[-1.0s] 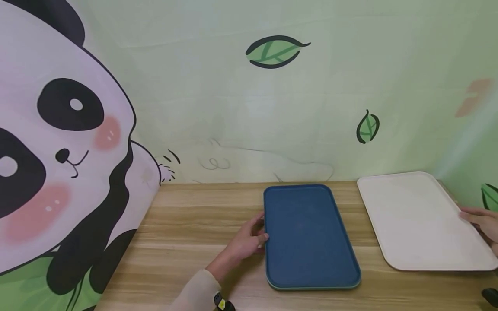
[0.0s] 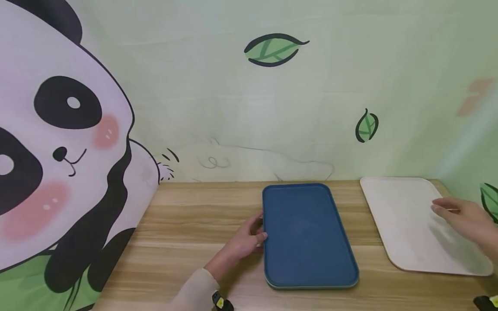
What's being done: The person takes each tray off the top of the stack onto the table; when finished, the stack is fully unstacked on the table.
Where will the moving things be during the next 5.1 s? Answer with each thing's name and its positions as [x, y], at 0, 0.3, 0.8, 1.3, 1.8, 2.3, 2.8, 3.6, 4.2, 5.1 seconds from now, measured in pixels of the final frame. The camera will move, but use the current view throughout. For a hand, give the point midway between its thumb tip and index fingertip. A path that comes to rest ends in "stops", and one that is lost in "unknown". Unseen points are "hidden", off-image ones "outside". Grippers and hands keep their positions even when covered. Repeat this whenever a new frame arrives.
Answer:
dark blue tray: [307, 233] [307, 233] [307, 233] [307, 233] [321, 225] [335, 221] [340, 223] [338, 222] [333, 220] [260, 220]
left hand: [261, 218] [261, 217] [261, 217] [263, 218] [275, 211] [288, 207] [292, 209] [292, 206] [289, 204] [225, 206]
right hand: [417, 199] [362, 206] [331, 218] [333, 220] [345, 214] [359, 211] [362, 213] stops

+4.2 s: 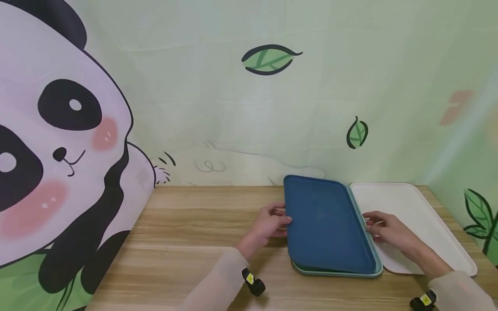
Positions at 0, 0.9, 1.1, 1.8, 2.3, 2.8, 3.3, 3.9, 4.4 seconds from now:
dark blue tray: [325, 223] [255, 222] [250, 225] [256, 221] stops
mint green tray: [366, 238] [366, 238] [366, 238] [366, 238] [366, 238] [366, 238] [366, 238] [331, 217] [329, 217]
left hand: [283, 208] [220, 209] [217, 212] [221, 213] [222, 213] [278, 210] [288, 213] [286, 216] [284, 209]

